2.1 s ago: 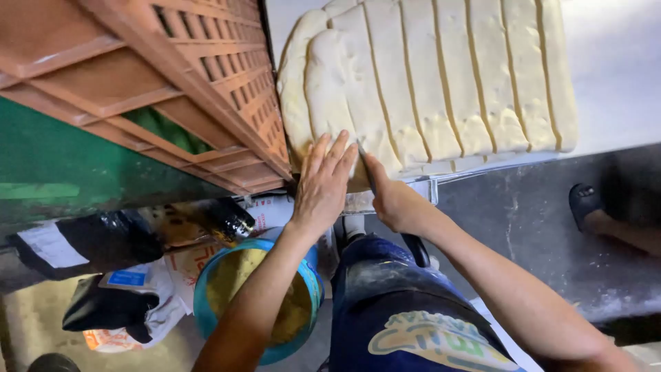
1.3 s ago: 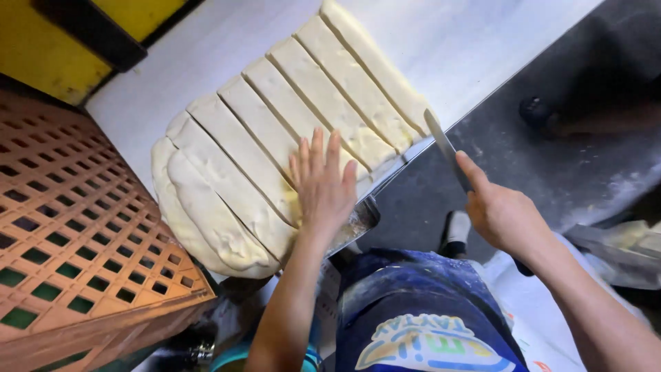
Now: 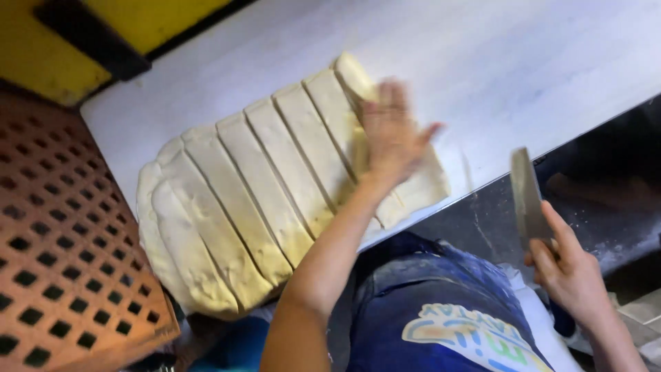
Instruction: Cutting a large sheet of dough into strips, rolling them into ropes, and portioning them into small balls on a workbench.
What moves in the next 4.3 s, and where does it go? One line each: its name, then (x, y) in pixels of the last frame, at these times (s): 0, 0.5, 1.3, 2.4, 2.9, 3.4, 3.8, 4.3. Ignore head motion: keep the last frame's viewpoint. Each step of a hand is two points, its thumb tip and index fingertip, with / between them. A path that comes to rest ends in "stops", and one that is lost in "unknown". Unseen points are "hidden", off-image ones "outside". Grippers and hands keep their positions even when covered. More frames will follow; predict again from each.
knife with blue handle: (535, 219) (570, 199) (503, 106) (422, 172) (480, 185) (296, 167) stops
strip of dough: (401, 88) (401, 88) hidden hidden hidden (409, 127) (421, 118) (512, 115)
left hand: (440, 122)/(401, 81) (406, 56)/(355, 37) (499, 155)/(459, 128) (419, 212)/(410, 208) (482, 274)/(481, 265) (372, 70)/(358, 41) (436, 66)/(432, 39) (514, 141)/(508, 115)
right hand: (538, 246)/(545, 201) (586, 214)/(598, 177) (524, 124)/(539, 89) (438, 209)/(421, 171) (501, 204)/(490, 174) (430, 191)/(450, 157) (465, 120)/(452, 106) (534, 136)/(524, 112)

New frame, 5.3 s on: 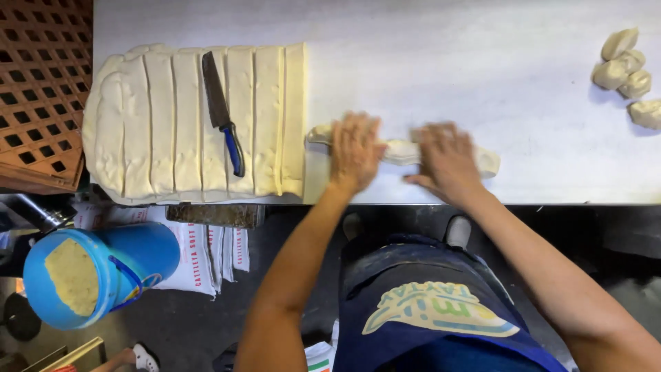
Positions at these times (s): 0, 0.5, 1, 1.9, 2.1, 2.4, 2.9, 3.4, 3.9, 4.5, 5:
strip of dough: (403, 152) (393, 167) (337, 149) (363, 182) (360, 180) (350, 180) (356, 176) (337, 175) (346, 175) (333, 173) (329, 172)
small dough ball: hidden hidden hidden hidden hidden hidden hidden hidden (433, 202) (449, 95) (449, 95)
left hand: (386, 145)/(377, 121) (382, 155)/(361, 161) (380, 117)/(375, 96) (429, 196)/(419, 157) (425, 184)/(418, 165) (416, 184)/(410, 166) (428, 149)/(426, 155) (399, 173)/(398, 159) (412, 148)/(408, 146) (389, 171)/(384, 152) (383, 175)/(375, 146)
right hand: (404, 181)/(420, 129) (415, 182)/(423, 156) (385, 118)/(385, 104) (441, 176)/(446, 150) (440, 182)/(445, 163) (425, 153)/(422, 161) (443, 165)/(429, 178) (409, 144)/(411, 139) (420, 184)/(413, 195) (387, 146)/(391, 155) (399, 110)/(408, 107)

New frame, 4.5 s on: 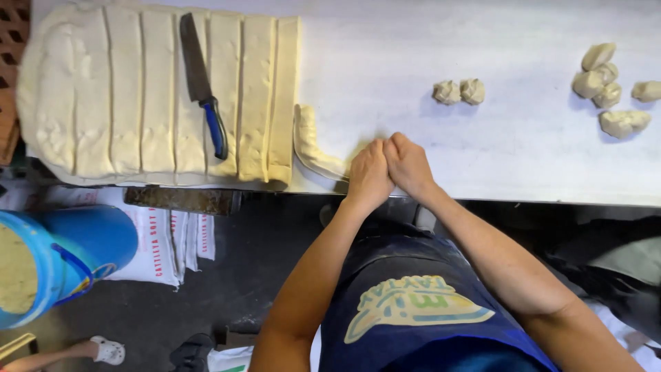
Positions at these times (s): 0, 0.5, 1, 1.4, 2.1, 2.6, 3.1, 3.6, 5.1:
strip of dough: (328, 165) (324, 163) (319, 161) (311, 157) (333, 148) (355, 133) (395, 151) (370, 152) (369, 148)
small dough ball: hidden hidden hidden hidden (413, 193) (444, 34) stops
left hand: (388, 167)/(385, 148) (380, 171)/(375, 140) (386, 151)/(383, 150) (360, 163)/(351, 146) (401, 121)/(388, 122) (362, 139)/(334, 126) (431, 167)/(429, 139) (422, 165)/(425, 134) (386, 164)/(389, 136)
right hand: (386, 142)/(388, 150) (415, 106)/(424, 103) (387, 131)/(390, 141) (391, 112)/(392, 110) (406, 207)/(404, 197) (369, 157)/(376, 137) (444, 161)/(450, 137) (425, 135)/(420, 146) (442, 122)/(450, 120)

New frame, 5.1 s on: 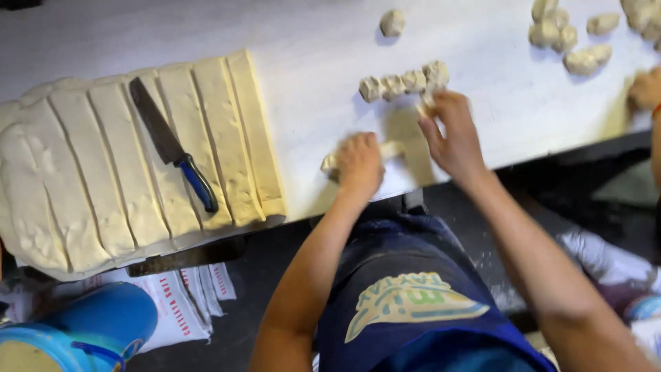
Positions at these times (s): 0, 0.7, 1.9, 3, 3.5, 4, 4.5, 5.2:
strip of dough: (356, 157) (335, 155) (344, 160) (344, 153) (335, 164) hidden hidden hidden
small dough ball: hidden (381, 250) (401, 107) (401, 107) (401, 107) (401, 107) (401, 107) (406, 106)
small dough ball: hidden hidden hidden (355, 112) (355, 112) (355, 112) (355, 112) (353, 91)
left hand: (378, 167)/(372, 140) (388, 145)/(370, 127) (342, 179)/(328, 144) (352, 174)/(338, 139) (335, 170)/(330, 158) (326, 147)/(350, 179) (494, 227)/(473, 234) (398, 128)/(381, 74)
right hand: (421, 117)/(428, 112) (369, 264)/(366, 264) (360, 171)/(361, 140) (354, 160)/(347, 127) (344, 145)/(339, 153) (335, 148)/(337, 156) (397, 99)/(418, 95) (418, 119)/(414, 69)

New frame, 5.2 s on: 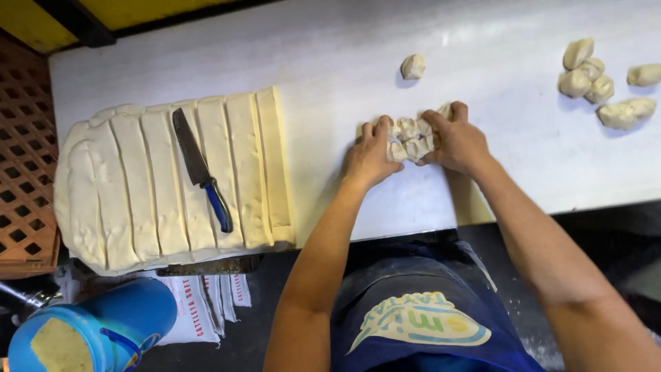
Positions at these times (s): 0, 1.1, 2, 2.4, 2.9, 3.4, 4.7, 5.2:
strip of dough: (277, 165) (281, 163) (278, 207) (359, 199) (394, 175) (395, 176) (325, 201) (332, 215)
left hand: (402, 171)/(389, 120) (202, 192)/(205, 174) (190, 213)/(186, 191) (288, 222)/(265, 204) (348, 151)/(343, 130) (348, 176)/(337, 172) (366, 156)/(357, 136) (398, 185)/(385, 166)
right hand: (424, 163)/(423, 116) (230, 113)/(219, 106) (257, 259)/(249, 253) (392, 195)/(399, 201) (356, 170)/(352, 145) (354, 185)/(351, 163) (376, 153)/(373, 129) (356, 219)/(368, 200)

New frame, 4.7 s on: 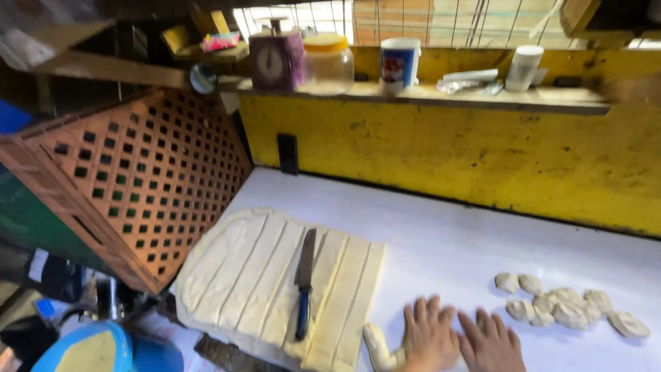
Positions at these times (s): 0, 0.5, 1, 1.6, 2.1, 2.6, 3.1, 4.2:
strip of dough: (390, 359) outside outside outside outside outside outside outside
small dough ball: hidden hidden hidden hidden outside (524, 330) stops
small dough ball: hidden hidden hidden hidden hidden hidden outside (473, 317)
left hand: (455, 333)/(451, 311) outside/(471, 352) outside outside outside outside (475, 363)/(470, 362) outside/(432, 354)
right hand: (459, 337)/(462, 313) outside outside outside outside (484, 367)/(480, 364) outside (462, 331)/(469, 329)

